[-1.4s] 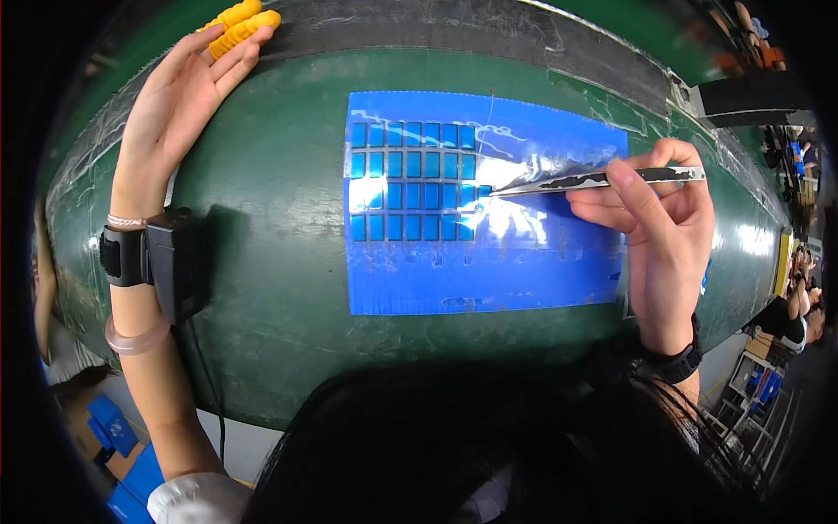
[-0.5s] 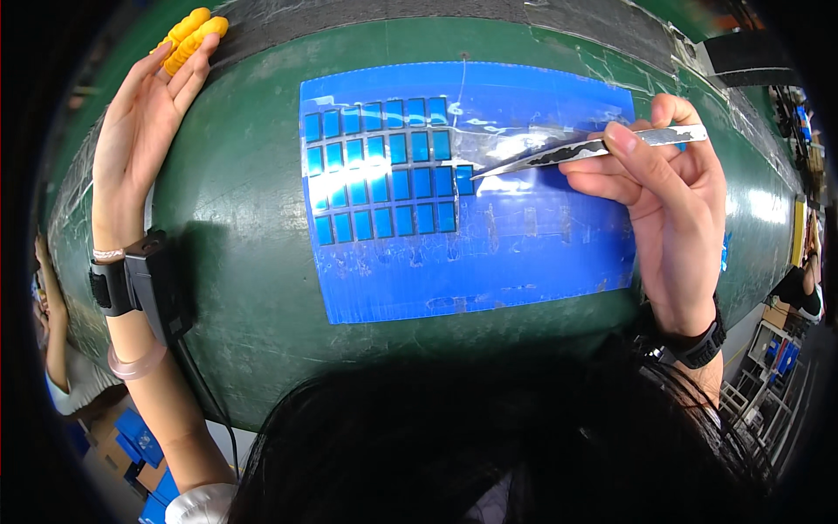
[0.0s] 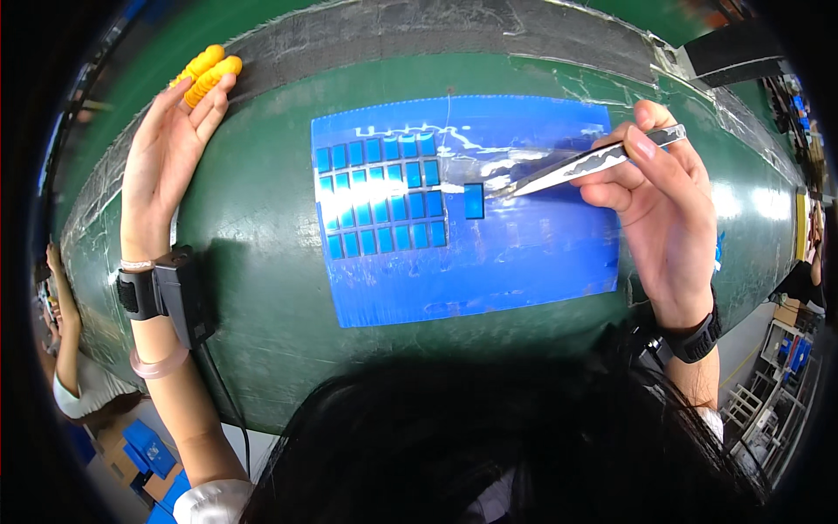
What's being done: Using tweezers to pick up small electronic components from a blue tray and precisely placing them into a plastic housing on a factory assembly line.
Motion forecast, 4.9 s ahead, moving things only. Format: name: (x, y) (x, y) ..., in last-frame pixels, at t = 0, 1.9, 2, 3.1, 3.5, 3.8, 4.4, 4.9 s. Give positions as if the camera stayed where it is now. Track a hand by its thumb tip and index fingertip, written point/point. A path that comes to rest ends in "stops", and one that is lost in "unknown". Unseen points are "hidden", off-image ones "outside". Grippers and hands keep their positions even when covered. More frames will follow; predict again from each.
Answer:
metal tweezers: (597, 160) (614, 144) (612, 145) (599, 148) (602, 143) (608, 125) (661, 85) hidden
small blue rectangular component: (474, 200) (494, 170) (492, 168) (483, 173) (488, 163) (478, 141) (568, 59) hidden
right hand: (644, 136)/(626, 110) (664, 130)/(641, 105) (663, 130)/(641, 106) (642, 132)/(627, 110) (647, 132)/(632, 109) (656, 127)/(640, 108) (700, 102)/(689, 88) (698, 82)/(692, 68)

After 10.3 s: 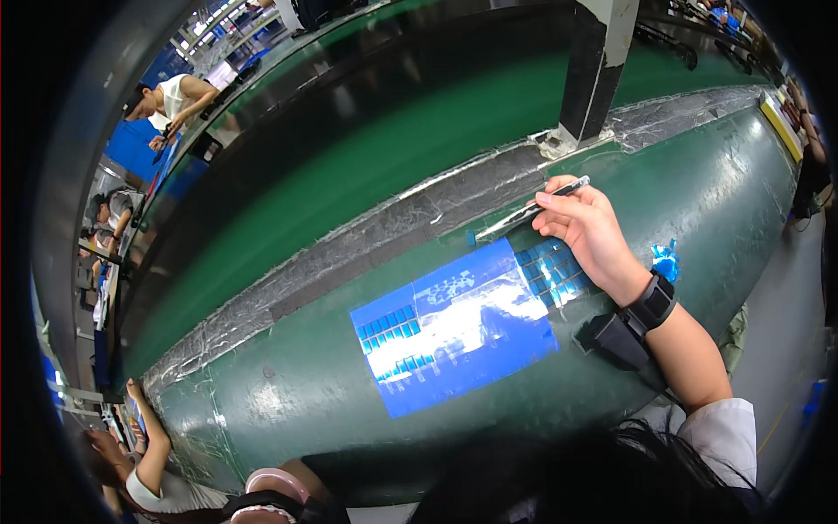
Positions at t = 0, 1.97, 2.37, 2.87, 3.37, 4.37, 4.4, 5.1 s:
metal tweezers: (532, 208) (531, 204) (537, 198) (540, 192) (542, 199) stops
small blue rectangular component: (470, 238) (478, 232) (486, 220) (488, 216) (492, 224) (489, 233) (490, 230) (497, 228)
right hand: (550, 197)/(550, 191) (548, 192)/(544, 184) (558, 184)/(554, 179) stops

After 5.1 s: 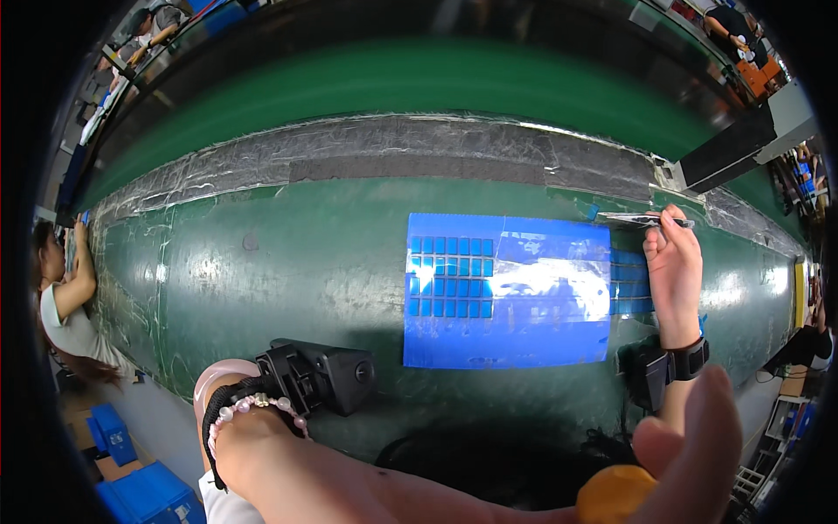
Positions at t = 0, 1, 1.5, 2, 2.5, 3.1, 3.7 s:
left hand: (541, 436)/(513, 445) (545, 327)/(516, 337) (533, 278)/(519, 268) (281, 127)/(302, 153) (252, 127)/(263, 135) (256, 128)/(266, 134) (261, 137)/(268, 149)

